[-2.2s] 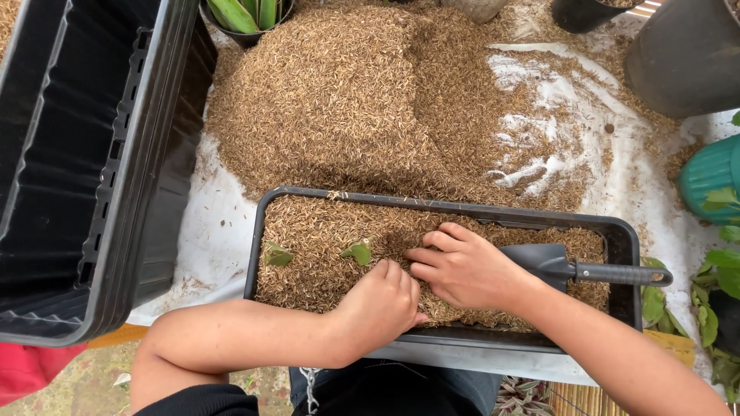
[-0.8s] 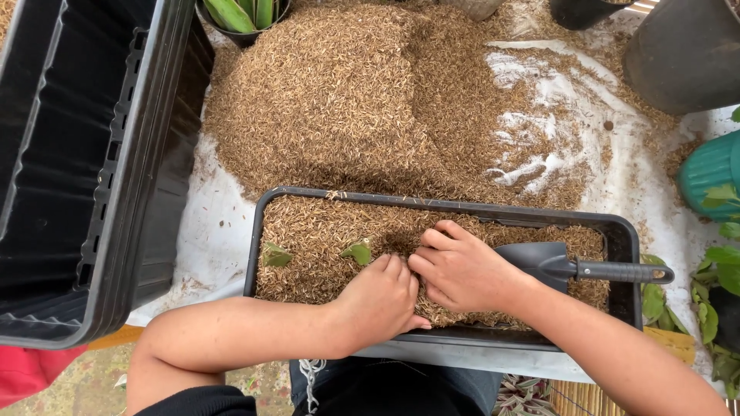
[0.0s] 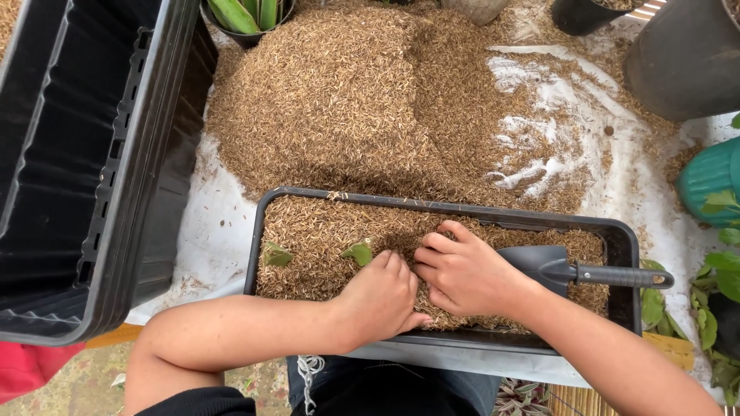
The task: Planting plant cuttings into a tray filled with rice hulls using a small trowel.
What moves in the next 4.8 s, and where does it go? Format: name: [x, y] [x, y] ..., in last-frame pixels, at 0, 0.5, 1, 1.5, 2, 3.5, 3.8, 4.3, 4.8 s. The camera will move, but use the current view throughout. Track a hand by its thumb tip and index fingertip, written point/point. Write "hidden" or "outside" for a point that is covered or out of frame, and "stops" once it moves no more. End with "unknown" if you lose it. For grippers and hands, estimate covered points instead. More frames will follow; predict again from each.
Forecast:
long green cactus cutting with roots: hidden outside outside outside outside [476, 231] [475, 247] [485, 268] [465, 268]
left hand: [432, 322]/[402, 278] [442, 322]/[406, 287] [439, 318]/[411, 287] outside [428, 301]/[409, 300] [446, 314]/[414, 294] [444, 295]/[426, 270] [440, 273]/[436, 226] [412, 275]/[432, 255]
right hand: [425, 289]/[430, 273] [441, 215]/[418, 217] outside outside outside [474, 248]/[449, 232] [462, 258]/[436, 245] [458, 256]/[445, 254] [576, 290]/[586, 248]

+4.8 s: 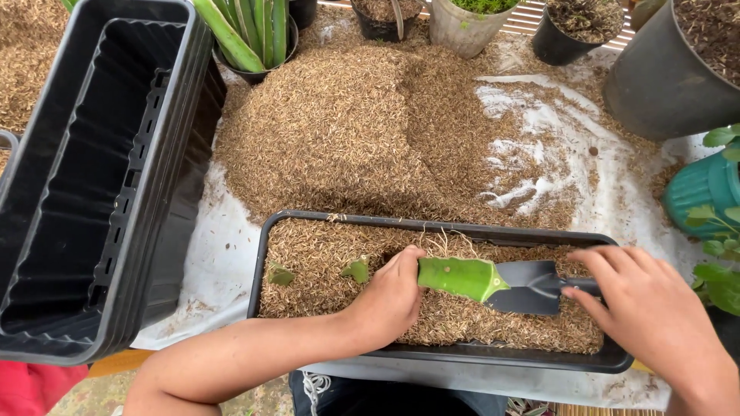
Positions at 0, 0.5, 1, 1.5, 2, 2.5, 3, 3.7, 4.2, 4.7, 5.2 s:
small black trowel: [557, 287] [593, 266] [554, 146] [479, 159] [507, 172] [467, 222] [467, 228] [434, 228] [445, 230] [474, 240] [544, 189]
long green cactus cutting with roots: [456, 276] [453, 274] [459, 279] [467, 297] [467, 288] [474, 296] stops
left hand: [409, 287]/[428, 268] [406, 290]/[427, 267] [409, 289]/[427, 268] [400, 287]/[420, 266] [394, 279]/[424, 258] [406, 271]/[425, 261] [405, 272]/[424, 262] [411, 275]/[427, 262] [412, 273]/[427, 262] [404, 273]/[424, 262] [404, 278]/[425, 261]
right hand: [567, 298]/[573, 259] [625, 264]/[628, 244] [565, 159]/[576, 168] [480, 167]/[486, 159] [517, 178]/[516, 182] [488, 229]/[496, 224] [482, 232]/[496, 211] [445, 236]/[449, 210] [463, 240]/[463, 213] [491, 262]/[494, 232] [556, 194]/[561, 200]

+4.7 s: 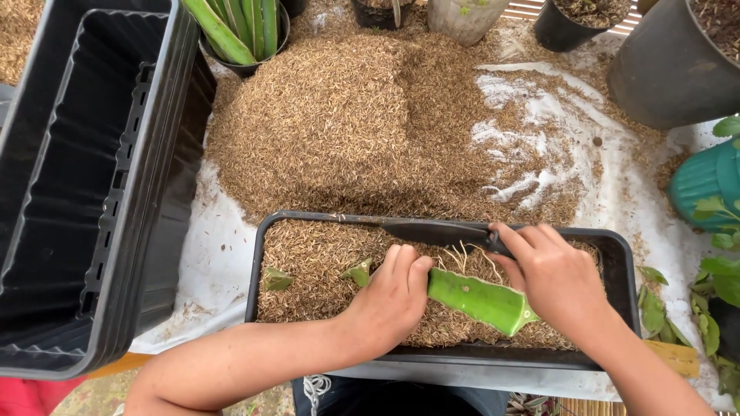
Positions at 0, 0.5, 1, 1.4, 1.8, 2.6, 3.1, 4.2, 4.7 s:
small black trowel: [476, 236] [547, 181] [484, 172] [520, 173] [568, 262] [544, 290] [526, 302] [536, 148] [509, 150]
long green cactus cutting with roots: [474, 298] [477, 299] [472, 288] [474, 293] [476, 279] [472, 279] [470, 278] [483, 279] [483, 279]
left hand: [404, 272]/[425, 260] [404, 277]/[425, 259] [400, 281]/[426, 263] [421, 290]/[430, 263] [431, 289]/[432, 262] [426, 292]/[428, 262] [429, 290]/[427, 257] [424, 360]/[404, 303] [420, 349]/[400, 300]
right hand: [493, 258]/[497, 227] [560, 185]/[564, 191] [489, 176]/[492, 172] [538, 179]/[556, 196] [595, 272]/[589, 272] [553, 307]/[583, 292] [543, 325]/[557, 302] [545, 157]/[557, 146] [526, 158]/[524, 153]

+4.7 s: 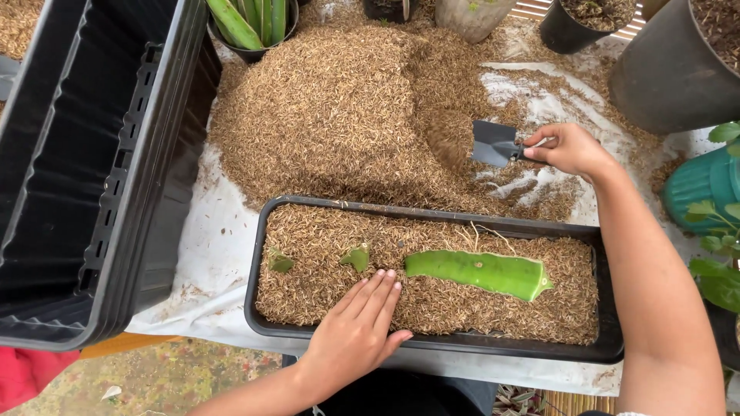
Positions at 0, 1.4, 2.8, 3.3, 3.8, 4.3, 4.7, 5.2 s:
small black trowel: [509, 147] [500, 177] [492, 181] [491, 181] [501, 179] [491, 191] stops
long green cactus cutting with roots: [476, 270] [476, 270] [476, 270] [476, 270] [476, 270] [476, 270] [458, 250] [460, 257]
left hand: [415, 334]/[397, 286] [432, 344]/[415, 272] [436, 337]/[404, 263] [466, 389]/[443, 308] [487, 363]/[488, 289] [491, 357]/[484, 285] [489, 355]/[469, 294] [489, 354]/[451, 318]
right hand: [525, 155]/[524, 151] [523, 182]/[522, 173] [510, 185]/[512, 173] [509, 185]/[512, 173] [519, 184]/[520, 175] [534, 335]/[506, 236] [443, 228]/[455, 258] [446, 239]/[457, 270]

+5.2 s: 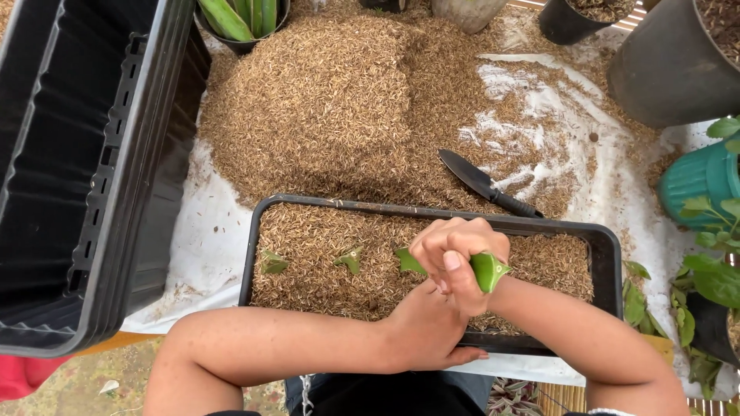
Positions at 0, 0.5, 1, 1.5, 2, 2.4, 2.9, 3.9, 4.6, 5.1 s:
long green cactus cutting with roots: [459, 265] [460, 248] [470, 249] stops
left hand: [487, 355]/[449, 318] [488, 355]/[471, 290] [488, 362]/[488, 302] [454, 374]/[438, 303] [445, 361]/[415, 293] [480, 386]/[479, 319] [460, 342]/[449, 292] [484, 319]/[463, 296] [475, 315]/[460, 282] [477, 315]/[456, 284]
right hand: [446, 249]/[456, 279] [441, 270]/[444, 253] [470, 248]/[455, 231] [446, 256]/[429, 234] [456, 298]/[451, 265] [534, 299]/[499, 299] [479, 301]/[456, 285] [479, 288]/[477, 276] [474, 290]/[469, 282] [476, 284]/[461, 266]

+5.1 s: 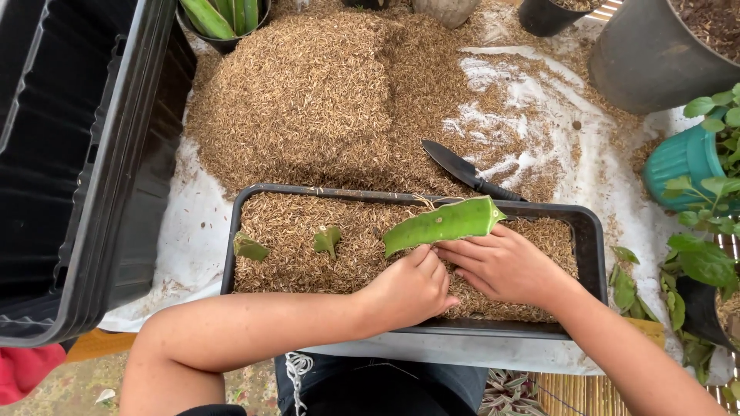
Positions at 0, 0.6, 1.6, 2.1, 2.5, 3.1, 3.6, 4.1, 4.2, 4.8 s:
left hand: [459, 299]/[439, 271] [456, 298]/[436, 267] [460, 305]/[438, 272] [460, 303]/[438, 269] [458, 303]/[439, 265] [461, 308]/[437, 274] [465, 315]/[435, 280] unknown
right hand: [457, 269]/[442, 252] [475, 263]/[440, 251] [461, 273]/[455, 263] [465, 267]/[458, 262] [456, 271]/[452, 260] [459, 273]/[459, 265] [321, 60]/[316, 57] [222, 52]/[209, 24] [217, 49]/[204, 28] [206, 48]/[219, 16]

